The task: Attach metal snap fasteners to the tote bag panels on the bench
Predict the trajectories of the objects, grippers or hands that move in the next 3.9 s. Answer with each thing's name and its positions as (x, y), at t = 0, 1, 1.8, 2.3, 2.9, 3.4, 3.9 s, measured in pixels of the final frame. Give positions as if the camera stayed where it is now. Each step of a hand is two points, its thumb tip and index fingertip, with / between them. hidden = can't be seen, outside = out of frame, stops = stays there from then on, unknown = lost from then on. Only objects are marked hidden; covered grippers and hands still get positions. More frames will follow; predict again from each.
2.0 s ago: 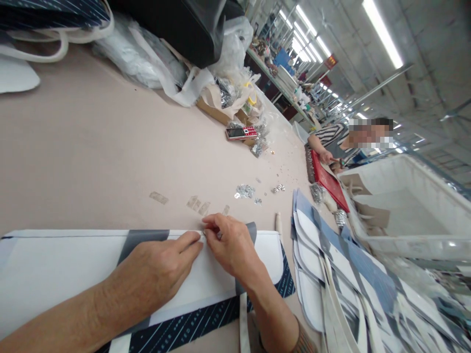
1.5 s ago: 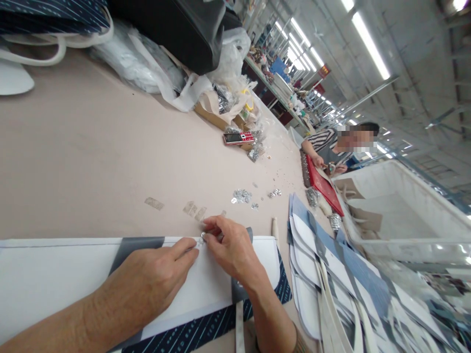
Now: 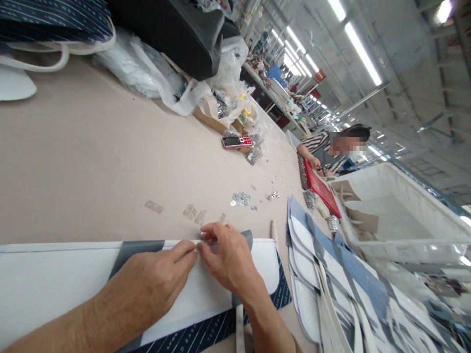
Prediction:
navy and white tote bag panel: (141, 291) (142, 293) (163, 287) (169, 280) (139, 296) stops
cream-handled hand tool: (274, 231) (274, 231) (274, 231) (279, 228) (240, 249) (230, 243) (235, 241)
left hand: (179, 265)/(193, 260) (176, 265)/(194, 261) (166, 271)/(196, 257) (163, 262)/(192, 252) (172, 265)/(200, 254) (174, 270)/(201, 256) (176, 266)/(200, 257)
right hand: (203, 246)/(200, 232) (206, 245)/(192, 239) (223, 231)/(221, 224) (277, 233)/(280, 227) (275, 217)/(264, 231) (263, 212)/(250, 224) (252, 215)/(240, 232)

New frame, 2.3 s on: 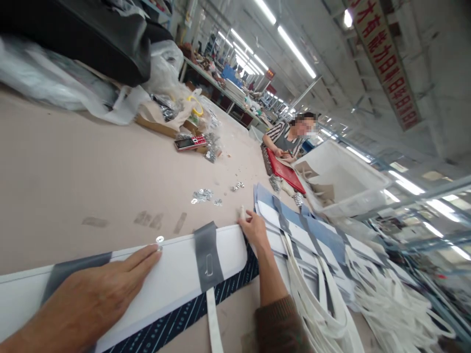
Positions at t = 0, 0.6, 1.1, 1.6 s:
navy and white tote bag panel: (129, 294) (88, 320) (88, 315) (84, 317)
cream-handled hand tool: (243, 214) (197, 239) (187, 237) (179, 231)
left hand: (118, 278)/(155, 260) (126, 277)/(162, 258) (129, 281)/(163, 260) (130, 275)/(161, 261)
right hand: (241, 219)/(245, 213) (225, 202)/(219, 217) (214, 200)/(206, 216) (192, 204)/(186, 222)

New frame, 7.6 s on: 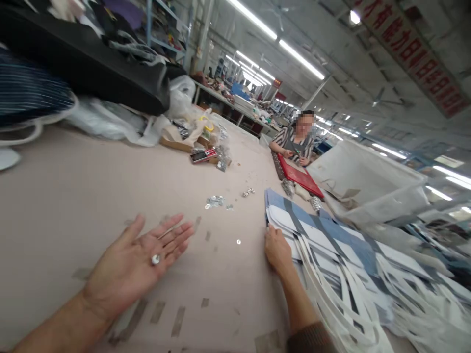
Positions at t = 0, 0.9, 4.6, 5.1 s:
silver snap fastener: (156, 259) (143, 266) hidden (243, 215)
left hand: (145, 219)/(176, 220) (134, 229)/(173, 227) unknown
right hand: (269, 235)/(267, 226) (149, 263)/(142, 269) unknown

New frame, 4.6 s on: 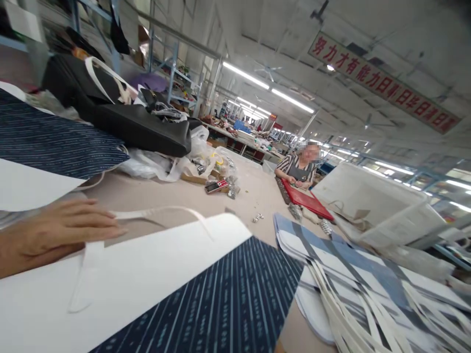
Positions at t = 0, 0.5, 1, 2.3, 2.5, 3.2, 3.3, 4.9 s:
navy and white tote bag panel: hidden hidden (140, 307) (124, 325) (124, 325) (122, 327) (122, 326) (162, 302)
silver snap fastener: hidden (257, 239) (230, 248) (166, 308) (167, 308) (163, 308) (164, 308) hidden

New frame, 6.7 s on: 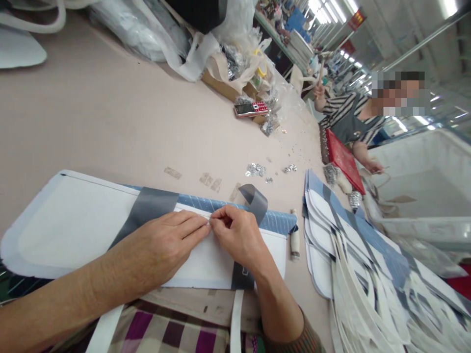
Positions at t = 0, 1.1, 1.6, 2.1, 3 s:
navy and white tote bag panel: (158, 235) (169, 235) (173, 234) (176, 233) (152, 234)
cream-handled hand tool: (294, 238) hidden (304, 234) (281, 220) (241, 219)
right hand: (216, 221)/(210, 222) (278, 207)/(274, 208) (303, 231)/(304, 222) (305, 213)/(303, 215) (266, 195)/(261, 203)

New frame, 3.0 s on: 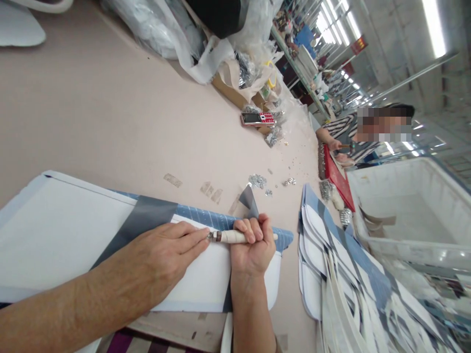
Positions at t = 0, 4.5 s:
navy and white tote bag panel: (144, 250) (128, 255)
left hand: (186, 249)/(212, 244) (184, 254)/(193, 263)
right hand: (268, 214)/(262, 221) (235, 197)/(227, 213)

